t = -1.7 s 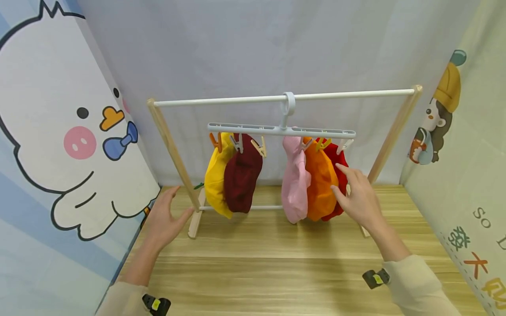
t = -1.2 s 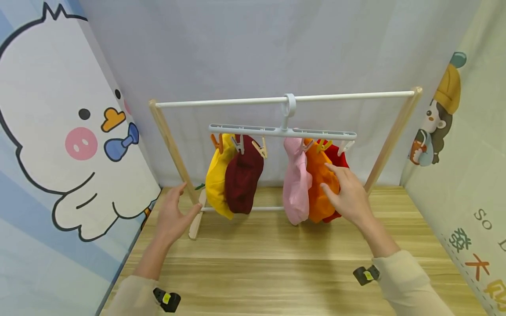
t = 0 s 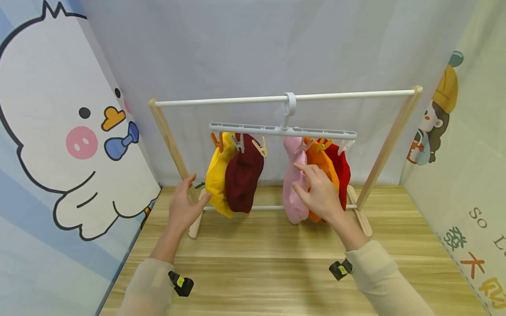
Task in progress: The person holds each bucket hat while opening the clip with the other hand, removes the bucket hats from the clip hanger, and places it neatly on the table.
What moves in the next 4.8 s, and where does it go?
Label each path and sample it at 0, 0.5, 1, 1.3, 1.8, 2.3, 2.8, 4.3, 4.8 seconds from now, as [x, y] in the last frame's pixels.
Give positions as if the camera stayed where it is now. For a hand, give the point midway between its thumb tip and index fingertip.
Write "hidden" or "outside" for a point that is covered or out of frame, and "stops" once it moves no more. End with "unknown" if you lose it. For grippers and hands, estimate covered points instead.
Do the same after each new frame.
yellow bucket hat: [218, 177] [218, 177] [218, 177] [218, 177] [220, 177] [221, 180] [221, 182] [227, 200] [230, 203]
left hand: [203, 183] [208, 180] [211, 179] [213, 179] [216, 180] [217, 186] [219, 192] [226, 209] [230, 213]
right hand: [288, 174] [276, 173] [269, 171] [265, 169] [255, 166] [250, 166] [245, 165] [227, 166] [225, 167]

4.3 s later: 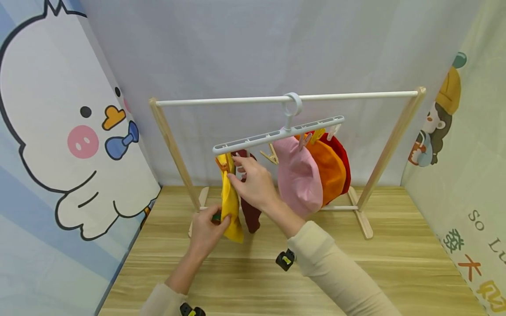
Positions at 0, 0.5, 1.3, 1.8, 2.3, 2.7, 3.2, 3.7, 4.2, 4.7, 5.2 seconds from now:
yellow bucket hat: [229, 200] [232, 204] [234, 208] [233, 208] [232, 208] [235, 211] [238, 216] [242, 238] [234, 239] [223, 236] [210, 235]
left hand: [228, 209] [232, 214] [240, 220] [239, 221] [236, 220] [237, 220] [237, 218] [235, 220] [229, 223] [217, 224] [206, 224]

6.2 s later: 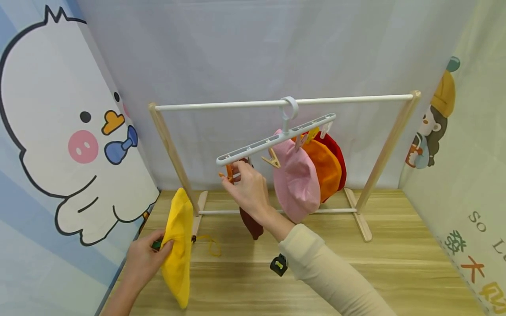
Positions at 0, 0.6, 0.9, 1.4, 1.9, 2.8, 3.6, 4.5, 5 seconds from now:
yellow bucket hat: [179, 247] [162, 255] [158, 257] [159, 258] [159, 254] [139, 254] [136, 258] [138, 263] [138, 263]
left hand: [174, 234] [157, 237] [155, 241] [158, 245] [160, 248] [162, 254] [167, 260] [174, 265] [174, 265]

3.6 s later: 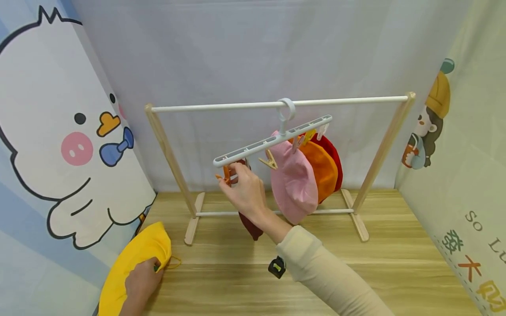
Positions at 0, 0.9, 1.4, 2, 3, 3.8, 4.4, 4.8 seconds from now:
left hand: [164, 262] [171, 268] [171, 268] [170, 268] [182, 248] [194, 238] [197, 236] [199, 233]

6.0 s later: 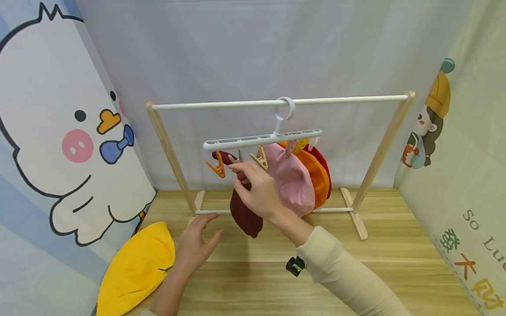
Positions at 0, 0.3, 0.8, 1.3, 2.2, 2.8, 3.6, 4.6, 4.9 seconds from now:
maroon bucket hat: [244, 207] [244, 207] [244, 207] [244, 207] [245, 196] [245, 196] [241, 198] [243, 203] [244, 205]
left hand: [220, 219] [224, 216] [230, 210] [238, 207] [246, 201] [246, 201] [242, 209] [240, 213] [241, 214]
right hand: [231, 172] [236, 170] [242, 168] [249, 162] [247, 162] [244, 164] [243, 163] [237, 161] [237, 161]

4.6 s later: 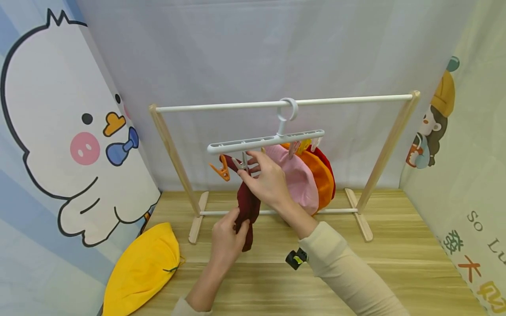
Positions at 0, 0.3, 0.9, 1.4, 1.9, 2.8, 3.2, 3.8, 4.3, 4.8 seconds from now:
maroon bucket hat: [247, 205] [249, 206] [252, 208] [251, 207] [251, 207] [251, 210] [251, 213] [248, 221] [243, 224] [235, 232]
left hand: [244, 214] [245, 215] [248, 219] [246, 219] [246, 218] [244, 214] [243, 212] [240, 214] [235, 217] [228, 220]

